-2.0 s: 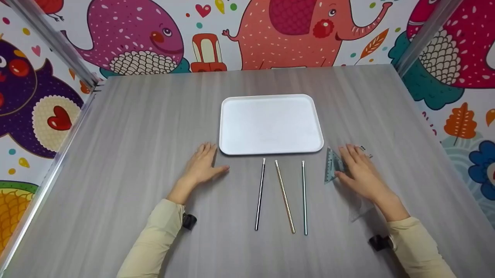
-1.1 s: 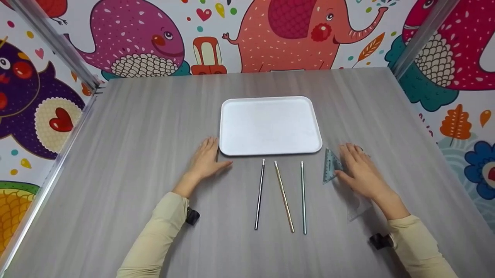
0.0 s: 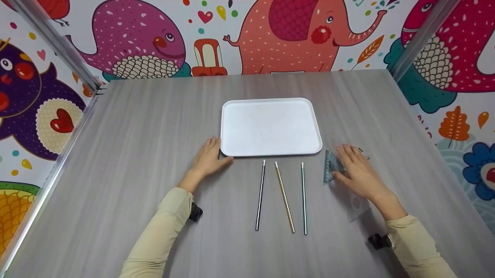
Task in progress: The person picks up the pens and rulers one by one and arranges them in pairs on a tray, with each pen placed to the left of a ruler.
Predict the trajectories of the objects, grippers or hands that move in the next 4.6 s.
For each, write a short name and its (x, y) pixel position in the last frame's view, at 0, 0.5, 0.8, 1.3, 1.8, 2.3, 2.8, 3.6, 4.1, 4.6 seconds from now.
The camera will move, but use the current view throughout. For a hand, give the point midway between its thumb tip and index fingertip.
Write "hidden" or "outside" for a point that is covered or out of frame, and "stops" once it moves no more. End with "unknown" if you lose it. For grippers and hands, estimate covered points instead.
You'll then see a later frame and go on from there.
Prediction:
right hand: (335, 164) (330, 165) (324, 168) (305, 178) (289, 191) (277, 202) (269, 210) (258, 211) (262, 214) (269, 209)

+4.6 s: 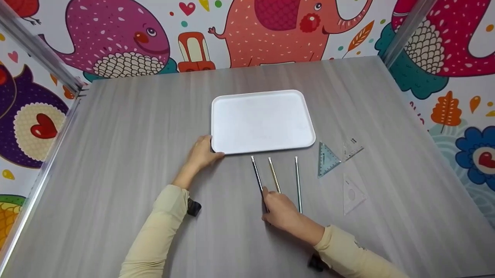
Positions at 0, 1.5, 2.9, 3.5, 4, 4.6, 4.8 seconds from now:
dark metallic pen: (261, 188) (254, 187) (242, 158) (243, 147) (241, 145) (240, 140) (239, 138)
right hand: (264, 206) (260, 206) (247, 176) (245, 165) (244, 163) (242, 157) (241, 155)

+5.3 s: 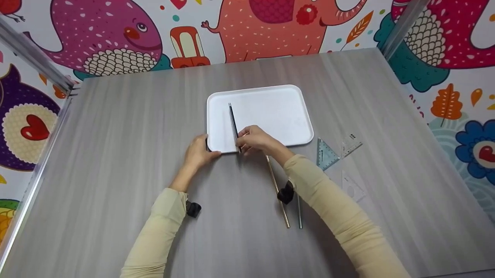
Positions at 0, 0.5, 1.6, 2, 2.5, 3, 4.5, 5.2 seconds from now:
dark metallic pen: (235, 128) (233, 127) (226, 124) (224, 123) stops
right hand: (238, 146) (235, 143) (227, 141) (226, 142) (226, 140) (222, 142) (224, 135) (234, 136)

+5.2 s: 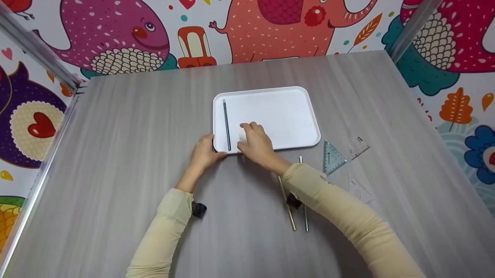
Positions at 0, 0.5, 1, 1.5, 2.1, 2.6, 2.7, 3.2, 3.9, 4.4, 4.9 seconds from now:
right hand: (240, 137) (241, 147) (259, 151) unknown

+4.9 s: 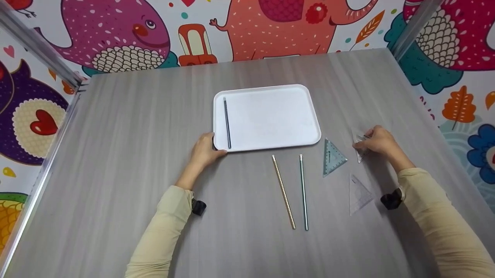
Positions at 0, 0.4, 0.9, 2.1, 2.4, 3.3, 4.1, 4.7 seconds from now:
clear triangle ruler with black markings: (359, 144) (364, 146) (357, 146) (321, 157) (320, 159) (307, 160) (295, 166) (286, 166)
right hand: (360, 145) (365, 146) (361, 143) (329, 150) (328, 152) (315, 151) (303, 159) (295, 158)

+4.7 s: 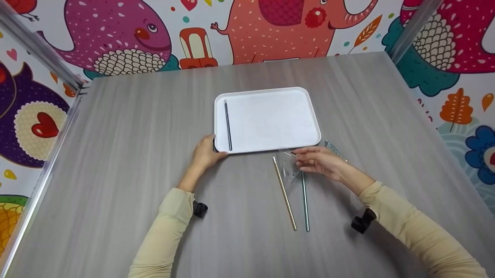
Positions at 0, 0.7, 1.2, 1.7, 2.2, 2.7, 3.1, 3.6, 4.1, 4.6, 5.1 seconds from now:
clear triangle ruler with black markings: (287, 167) (277, 164) (269, 164) (263, 163) (262, 160) (260, 156) (256, 153) (253, 149) (250, 147) (250, 143) (252, 139)
right hand: (296, 160) (286, 155) (278, 154) (271, 154) (268, 151) (267, 148) (264, 147) (260, 143) (257, 141) (257, 139) (260, 136)

